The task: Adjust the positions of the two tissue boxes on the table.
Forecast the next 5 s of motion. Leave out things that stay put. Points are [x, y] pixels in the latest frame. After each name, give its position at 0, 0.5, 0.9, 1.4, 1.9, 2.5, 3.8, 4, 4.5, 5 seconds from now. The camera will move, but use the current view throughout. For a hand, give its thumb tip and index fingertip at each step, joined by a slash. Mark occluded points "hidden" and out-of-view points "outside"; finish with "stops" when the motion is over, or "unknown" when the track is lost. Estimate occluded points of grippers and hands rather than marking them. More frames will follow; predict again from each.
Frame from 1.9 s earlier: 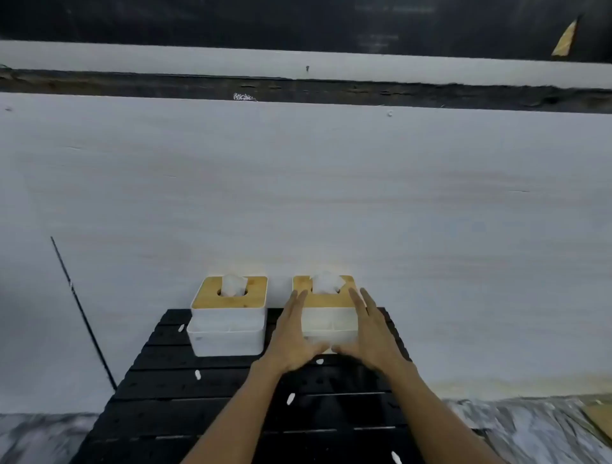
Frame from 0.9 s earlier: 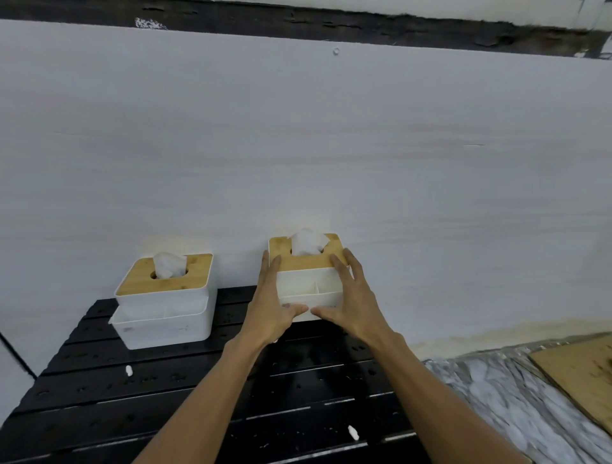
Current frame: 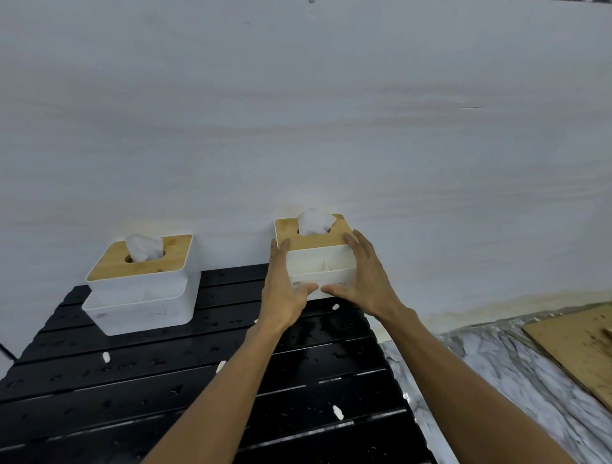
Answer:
white tissue box with wooden lid: [142, 282] [142, 282] [142, 282] [142, 282] [144, 281] [150, 279] [219, 272] stops
left hand: [315, 286]/[287, 242] [317, 292]/[290, 248] [318, 294]/[292, 247] [270, 290]/[235, 239] [130, 316]/[91, 269] [142, 318]/[105, 268] [222, 306]/[183, 260] [221, 306]/[182, 259] [220, 308]/[181, 259] [193, 344]/[150, 288]
right hand: [321, 290]/[346, 237] [323, 295]/[345, 243] [323, 297]/[346, 244] [310, 282]/[344, 232] [144, 329]/[185, 255] [144, 324]/[175, 254] [224, 311]/[257, 247] [225, 311]/[257, 247] [222, 312]/[256, 247] [220, 340]/[250, 262]

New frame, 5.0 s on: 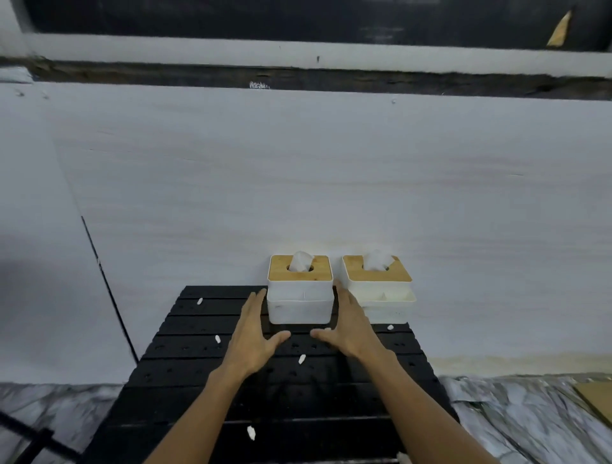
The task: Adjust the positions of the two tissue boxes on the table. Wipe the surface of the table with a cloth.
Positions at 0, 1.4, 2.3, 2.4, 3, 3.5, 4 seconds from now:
gray-green cloth: hidden outside [401, 457] [418, 454] [401, 424] [368, 387] [389, 361]
left hand: [291, 334]/[263, 289] outside outside/[309, 439] [317, 463]/[311, 428] [308, 414]/[299, 388] [310, 416]/[297, 398] [309, 410]/[296, 389]
right hand: [308, 334]/[332, 279] outside [397, 441]/[399, 403] [421, 440]/[425, 405] [397, 400]/[385, 389] [359, 380]/[354, 357] [386, 348]/[382, 347]

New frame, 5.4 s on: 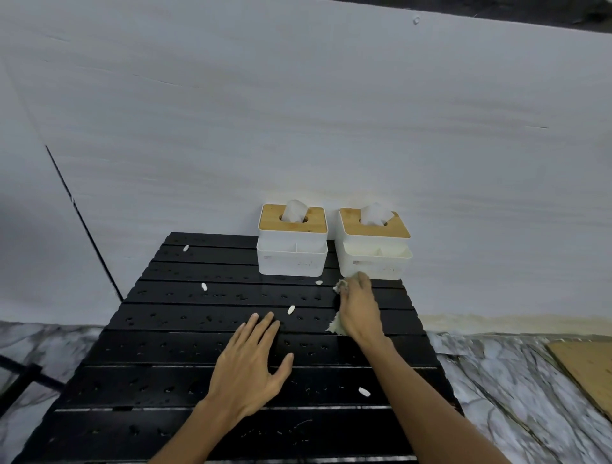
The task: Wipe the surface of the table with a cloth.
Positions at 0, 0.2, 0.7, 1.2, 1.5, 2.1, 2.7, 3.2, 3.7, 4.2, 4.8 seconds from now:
gray-green cloth: [344, 302] [313, 310] [323, 306] [286, 307] [284, 307] [281, 305] [290, 298] [263, 312] [284, 312] [309, 324] [261, 376]
left hand: [291, 361]/[275, 332] [291, 360]/[276, 328] [283, 366]/[270, 319] [272, 368]/[257, 320] [269, 365]/[256, 321] [260, 360]/[249, 319] [246, 356]/[238, 318] [246, 358]/[237, 320] [247, 358]/[238, 321] [242, 357]/[236, 321] [211, 351]/[221, 319]
right hand: [345, 286]/[342, 292] [307, 302]/[300, 291] [324, 288]/[320, 295] [275, 314]/[278, 287] [276, 305]/[275, 292] [278, 306]/[271, 289] [286, 297]/[284, 282] [267, 320]/[249, 312] [275, 317]/[271, 305] [304, 320]/[297, 303] [253, 376]/[244, 371]

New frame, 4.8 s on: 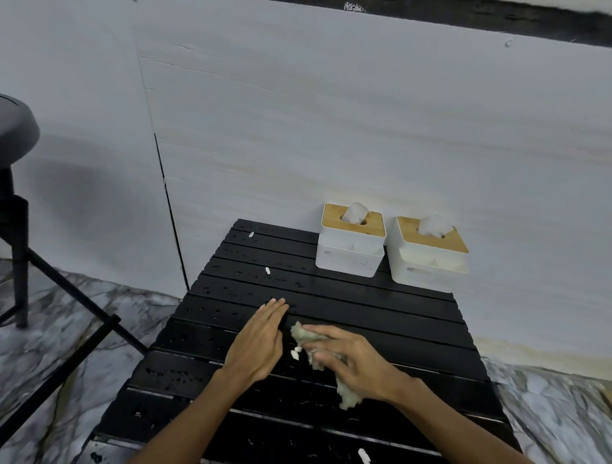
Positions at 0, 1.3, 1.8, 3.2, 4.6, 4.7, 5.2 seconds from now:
cream tissue box with wooden lid: [427, 253] [427, 253] [427, 253] [457, 199] [441, 208] [443, 212] [446, 240]
gray-green cloth: [320, 356] [433, 330] [428, 325] [418, 269] [422, 269] [421, 275] [434, 333]
left hand: [276, 327]/[285, 300] [345, 311]/[345, 288] [403, 286]/[427, 272] [417, 224]/[440, 212] [404, 231]/[427, 222] [405, 235]/[429, 226] [414, 265]/[437, 256]
right hand: [315, 353]/[304, 348] [437, 320]/[433, 312] [424, 320]/[428, 303] [418, 265]/[423, 266] [425, 272]/[422, 269] [423, 280]/[419, 272] [433, 353]/[425, 324]

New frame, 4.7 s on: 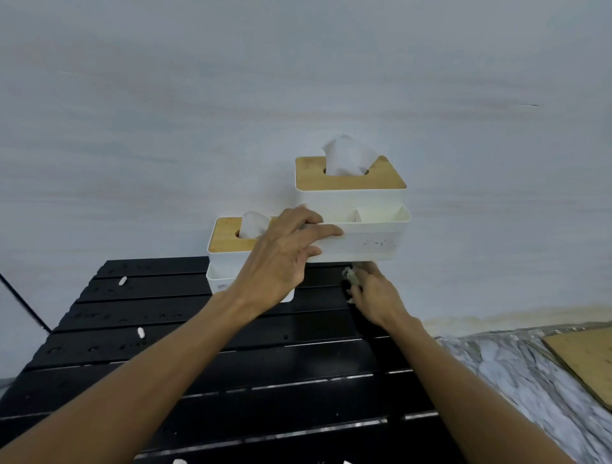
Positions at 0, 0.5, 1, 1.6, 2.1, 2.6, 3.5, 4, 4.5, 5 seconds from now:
cream tissue box with wooden lid: [351, 206] [361, 238] [352, 257] [349, 256] [350, 255] [361, 254] stops
white tissue box with wooden lid: [242, 256] [242, 256] [242, 256] [242, 256] [242, 256] [253, 259] [247, 254] [206, 202] [179, 184] [187, 186]
gray-green cloth: [352, 280] [371, 365] [373, 366] [373, 365] [373, 366] [371, 364] [341, 346] [209, 327] [255, 264] [167, 321]
left hand: [309, 247]/[334, 231] [333, 279]/[357, 264] [330, 298]/[351, 284] [330, 298]/[345, 284] [334, 298]/[345, 278] [230, 303]/[230, 279] [215, 298]/[223, 283] [166, 248]/[168, 230] [136, 229]/[132, 211] [141, 230]/[142, 214]
right hand: [355, 286]/[350, 277] [374, 395]/[359, 356] [374, 393]/[359, 357] [372, 394]/[359, 358] [371, 395]/[359, 360] [371, 396]/[359, 358] [333, 361]/[330, 331] [211, 346]/[206, 332] [252, 266]/[257, 268] [167, 342]/[162, 333]

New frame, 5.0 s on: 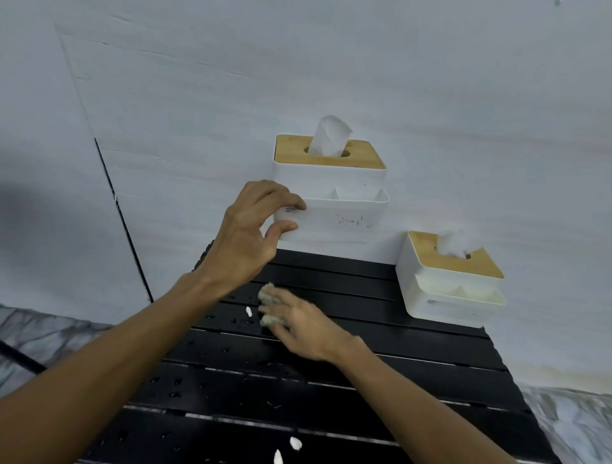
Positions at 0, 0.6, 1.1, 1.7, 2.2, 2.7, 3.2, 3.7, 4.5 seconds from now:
white tissue box with wooden lid: [330, 188] [346, 259] [341, 261] stops
gray-green cloth: [271, 306] [349, 404] [352, 405] [341, 364] [267, 310] [268, 306] [253, 297] [231, 259] [220, 274]
left hand: [291, 222]/[296, 208] [314, 290]/[323, 279] [312, 291]/[315, 280] [277, 306]/[279, 274] [194, 359]/[196, 332] [196, 359]/[196, 335] [195, 356]/[191, 330] stops
right hand: [271, 325]/[264, 315] [357, 429]/[335, 393] [355, 428]/[333, 401] [333, 381]/[330, 343] [260, 318]/[265, 315] [261, 309]/[267, 291] [252, 282]/[245, 296] [225, 252]/[224, 262] [206, 268]/[204, 271]

